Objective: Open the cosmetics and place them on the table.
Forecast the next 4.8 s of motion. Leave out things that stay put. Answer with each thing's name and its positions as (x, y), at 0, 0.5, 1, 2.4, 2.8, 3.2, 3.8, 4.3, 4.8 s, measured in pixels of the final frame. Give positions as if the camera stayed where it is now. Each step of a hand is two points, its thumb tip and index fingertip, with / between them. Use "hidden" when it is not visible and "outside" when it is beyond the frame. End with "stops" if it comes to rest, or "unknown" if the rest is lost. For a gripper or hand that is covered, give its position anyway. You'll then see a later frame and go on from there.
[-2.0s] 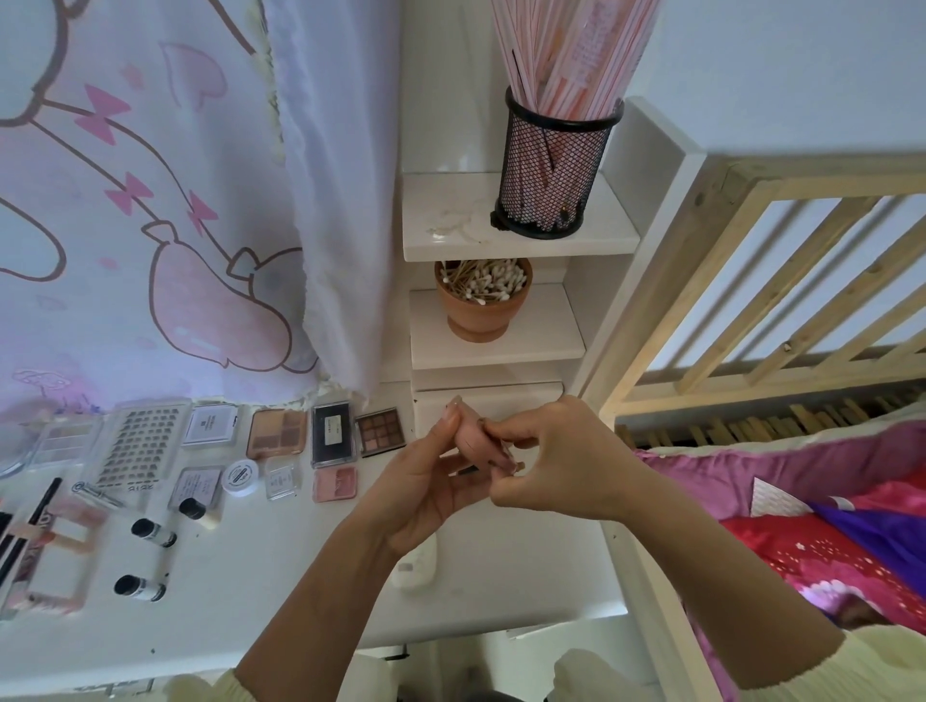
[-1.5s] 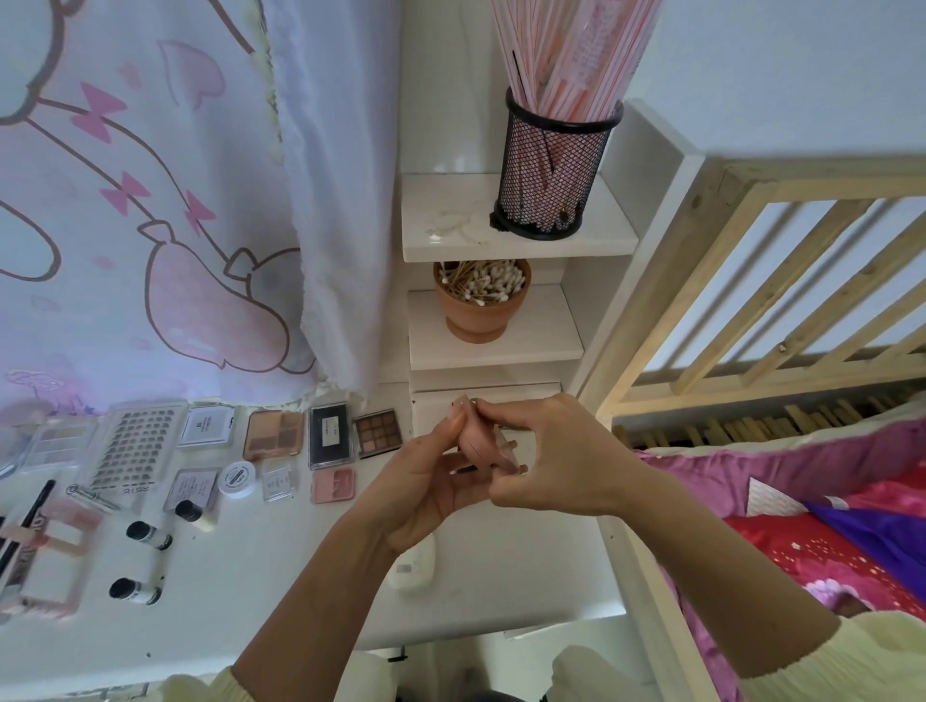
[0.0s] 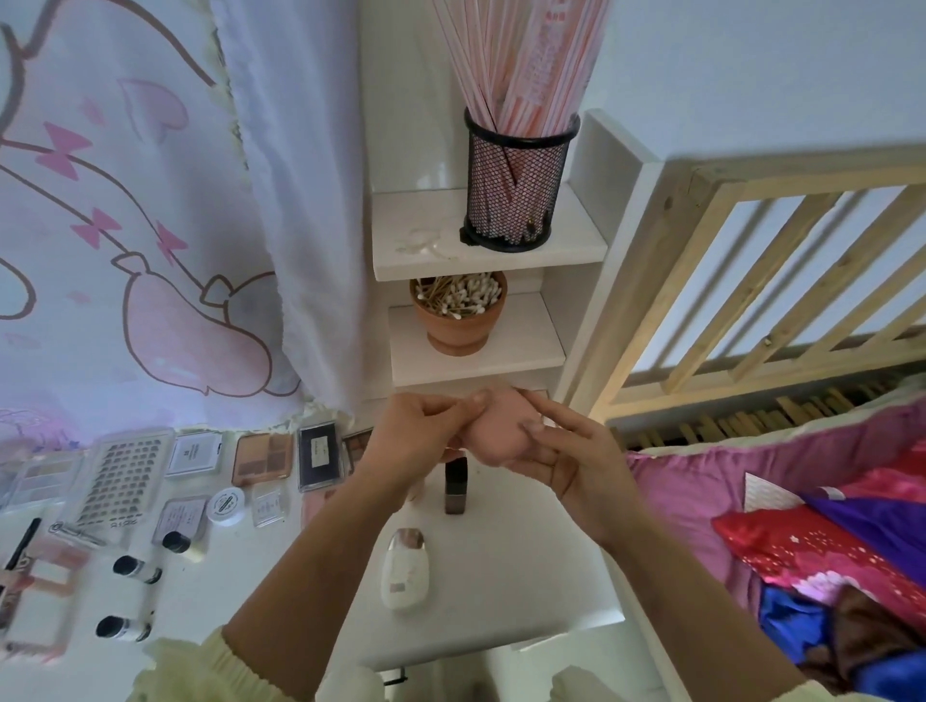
pink cushion compact: (499, 424) (442, 414) (450, 422) (558, 501) (526, 473) (525, 463) (519, 469) stops
square foundation bottle: (456, 498) (456, 498) (456, 498) (456, 498) (456, 498) (456, 498) (456, 498) (462, 505) (443, 516)
black square cap: (456, 472) (456, 472) (456, 472) (456, 472) (456, 472) (456, 472) (456, 472) (479, 460) (465, 460)
left hand: (484, 387)/(490, 401) (402, 389)/(445, 376) (414, 391)/(453, 375) (523, 497)/(543, 515) (526, 490)/(529, 499) (520, 500)/(520, 478) (435, 528)/(439, 512) (475, 512)/(463, 475) (478, 492)/(471, 485)
right hand: (524, 424)/(510, 392) (463, 428)/(487, 421) (456, 455)/(468, 418) (582, 456)/(574, 459) (560, 451)/(561, 478) (560, 448)/(557, 465) (457, 485)/(457, 439) (457, 458)/(480, 462) (453, 434)/(457, 446)

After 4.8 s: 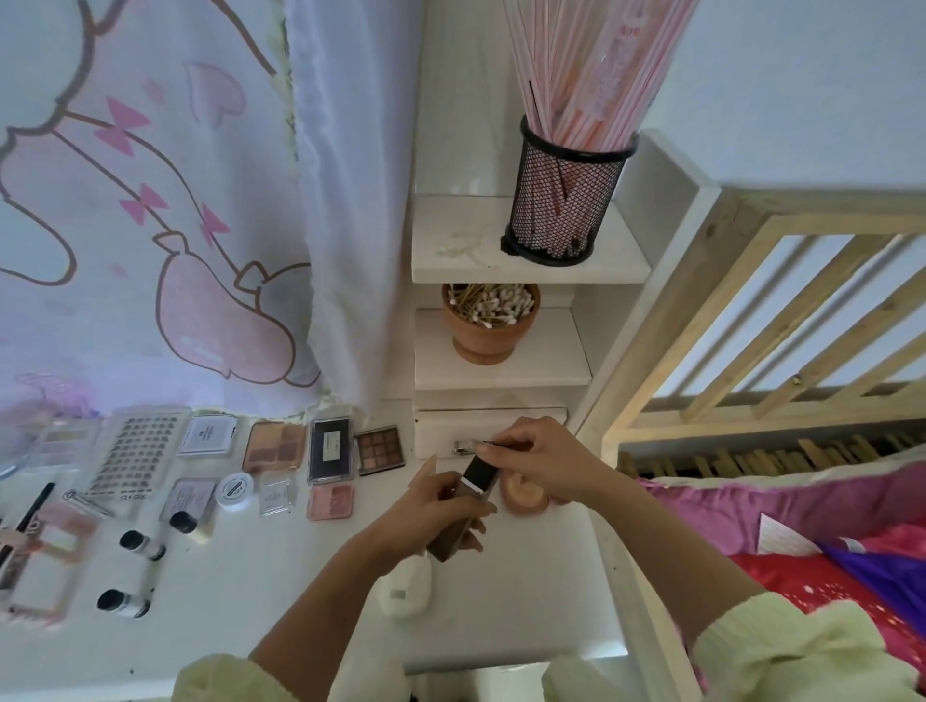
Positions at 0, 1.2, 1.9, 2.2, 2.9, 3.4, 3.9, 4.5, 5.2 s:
square foundation bottle: (453, 527) (456, 510) (521, 517) (528, 523) (536, 533) (538, 549) (524, 560) stops
black square cap: (482, 472) (489, 455) (550, 497) (561, 506) (591, 540) (565, 553) stops
white oval bottle: (407, 589) (407, 589) (407, 589) (407, 589) (407, 589) (407, 589) (407, 589) (406, 587) (392, 574)
left hand: (492, 507)/(484, 499) (488, 458)/(484, 489) (545, 532)/(522, 503) (532, 537)/(517, 500) (550, 556)/(528, 526) (550, 574)/(532, 538) (497, 578)/(497, 533) (385, 590)/(379, 591) (387, 585)/(383, 560)
right hand: (473, 444)/(474, 457) (488, 429)/(481, 451) (540, 498)/(543, 494) (558, 510)/(556, 493) (577, 561)/(582, 530) (561, 558)/(552, 539) (590, 526)/(569, 498) (403, 547)/(432, 559) (409, 525)/(416, 545)

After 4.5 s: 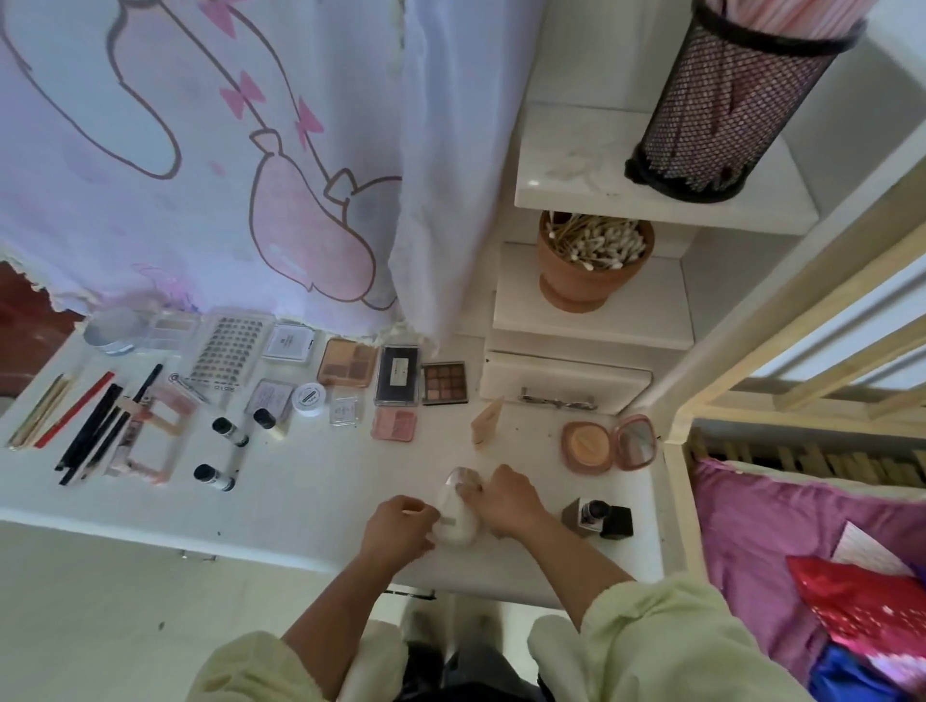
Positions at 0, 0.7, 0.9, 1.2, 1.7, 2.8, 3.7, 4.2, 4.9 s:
white oval bottle: (456, 517) (445, 504) (452, 486) (450, 479) (454, 480) (451, 480) (441, 482) (437, 485) (435, 488)
shiny rose-gold cap: (464, 479) (466, 469) (479, 456) (482, 454) (488, 454) (487, 454) (477, 465) (479, 466) (492, 456)
left hand: (437, 515)/(430, 514) (441, 513)/(439, 488) (440, 478)/(449, 464) (435, 456)/(453, 454) (440, 451)/(462, 461) (447, 457)/(460, 447) (441, 446)/(459, 448) (438, 446)/(461, 457) (438, 455)/(457, 468)
right hand: (458, 480)/(483, 496) (468, 461)/(473, 482) (474, 448)/(477, 474) (473, 443)/(484, 471) (476, 448)/(492, 468) (480, 459)/(480, 443) (472, 457)/(471, 449) (490, 478)/(477, 445) (498, 476)/(492, 437)

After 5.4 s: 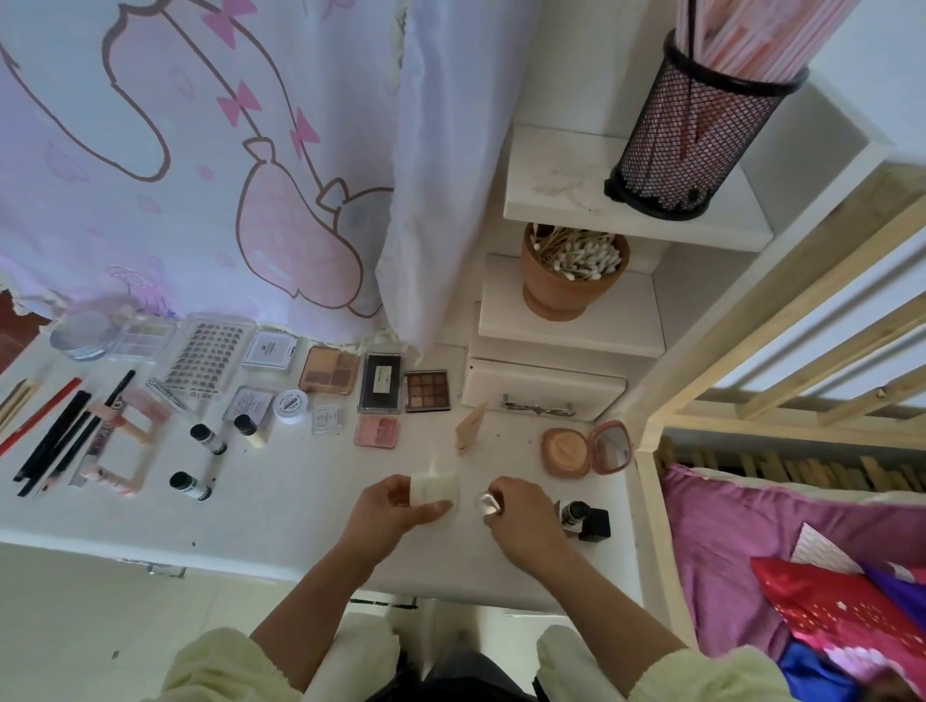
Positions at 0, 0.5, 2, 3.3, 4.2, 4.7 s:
white oval bottle: (433, 492) (463, 505) (469, 512) stops
shiny rose-gold cap: (491, 504) (494, 511) (509, 525) stops
peach cosmetic tube: (470, 426) (470, 426) (470, 426) (438, 435) (443, 446) (442, 443)
small peach tube cap: (463, 444) (463, 444) (463, 444) (449, 389) (487, 405) (486, 411)
left hand: (450, 506)/(431, 496) (469, 515)/(453, 498) (446, 479)/(439, 441) (444, 417)/(453, 420) (455, 412)/(474, 421) (460, 411)/(471, 421)
right hand: (489, 502)/(491, 498) (504, 515)/(496, 501) (495, 424)/(494, 390) (503, 420)/(491, 414) (491, 383)/(493, 416) (488, 404)/(484, 394)

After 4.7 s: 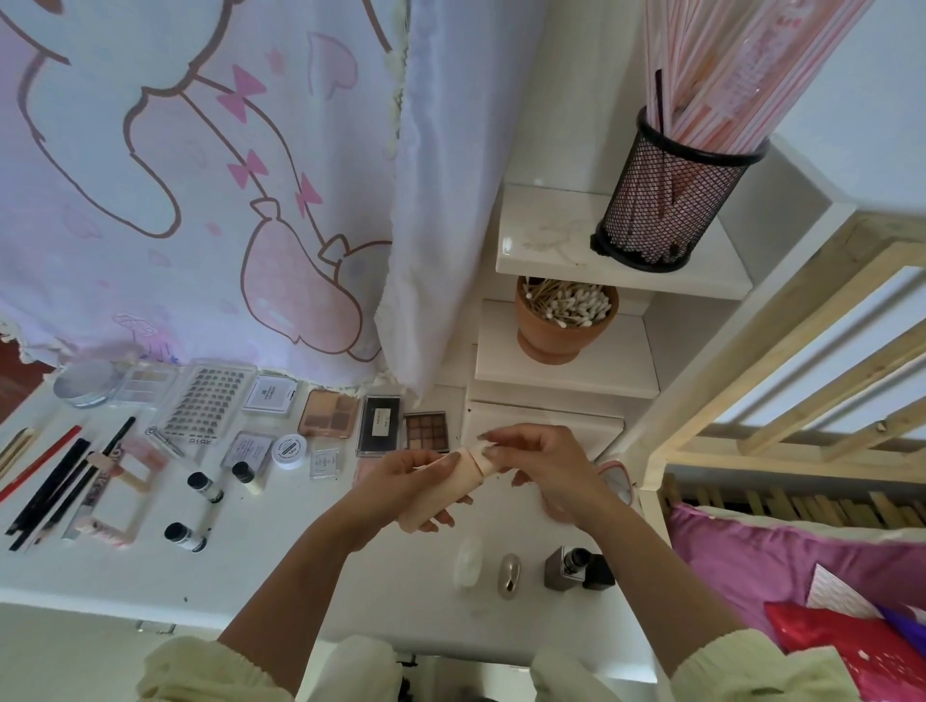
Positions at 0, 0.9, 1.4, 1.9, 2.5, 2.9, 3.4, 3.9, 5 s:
peach cosmetic tube: (440, 491) (440, 496) (448, 499) (467, 508) (462, 514) stops
small peach tube cap: (483, 457) (494, 447) (503, 483) (506, 505) stops
small pink blush palette: (369, 468) (369, 468) (369, 468) (369, 468) (369, 468) (369, 468) (359, 468) (356, 464) (321, 433)
left hand: (458, 458)/(469, 467) (456, 461)/(466, 474) (455, 484)/(444, 479) (471, 496)/(454, 494) (430, 492)/(419, 488) (339, 485)/(339, 482) (337, 482)/(352, 476) (342, 471)/(349, 479) (322, 410)/(357, 428)
right hand: (485, 450)/(481, 439) (493, 460)/(491, 434) (497, 488)/(507, 478) (499, 495)/(512, 484) (473, 473)/(474, 462) (380, 470)/(391, 456) (381, 470)/(387, 484) (373, 463)/(378, 465) (310, 427)/(320, 418)

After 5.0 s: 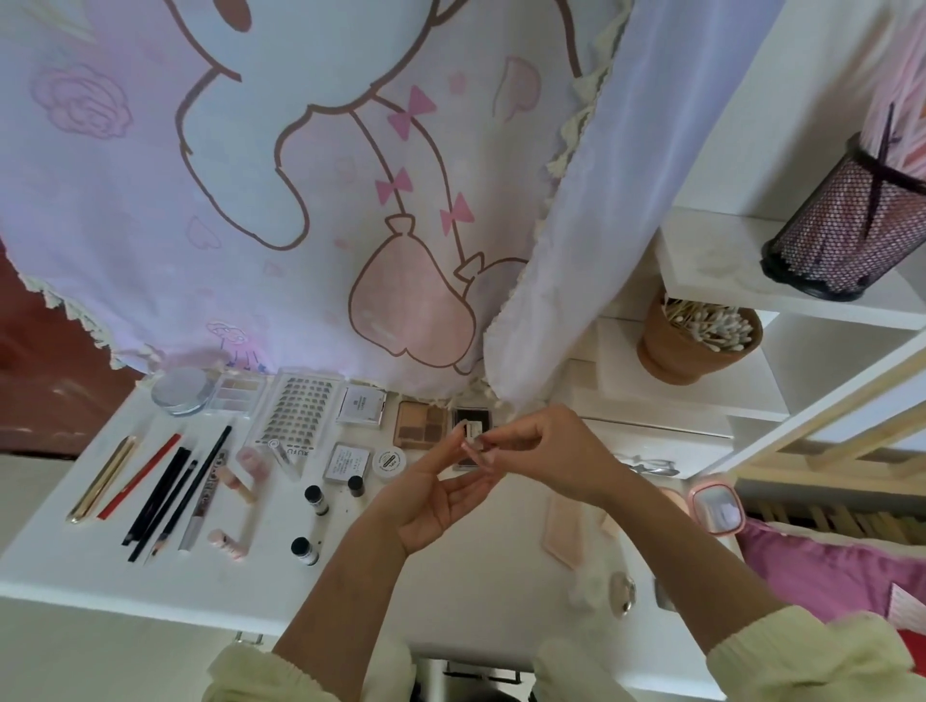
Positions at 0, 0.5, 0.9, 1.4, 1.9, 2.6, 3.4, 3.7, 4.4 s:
small pink blush palette: (476, 454) (469, 454) (466, 437) (475, 430) (477, 431) (474, 433) (460, 430) (465, 433) (470, 432)
left hand: (469, 430)/(492, 447) (467, 433)/(485, 450) (445, 422)/(465, 432) (443, 421)/(453, 417) (454, 419)/(478, 439) (449, 418)/(462, 422) (446, 414)/(465, 422) (456, 417)/(472, 423) (463, 420)/(480, 426)
right hand: (475, 450)/(470, 439) (466, 455)/(457, 452) (476, 444)/(467, 434) (478, 440)/(465, 428) (476, 437)/(461, 431) (489, 420)/(489, 416) (473, 446)/(459, 425) (467, 441)/(455, 436) (468, 438)/(460, 434)

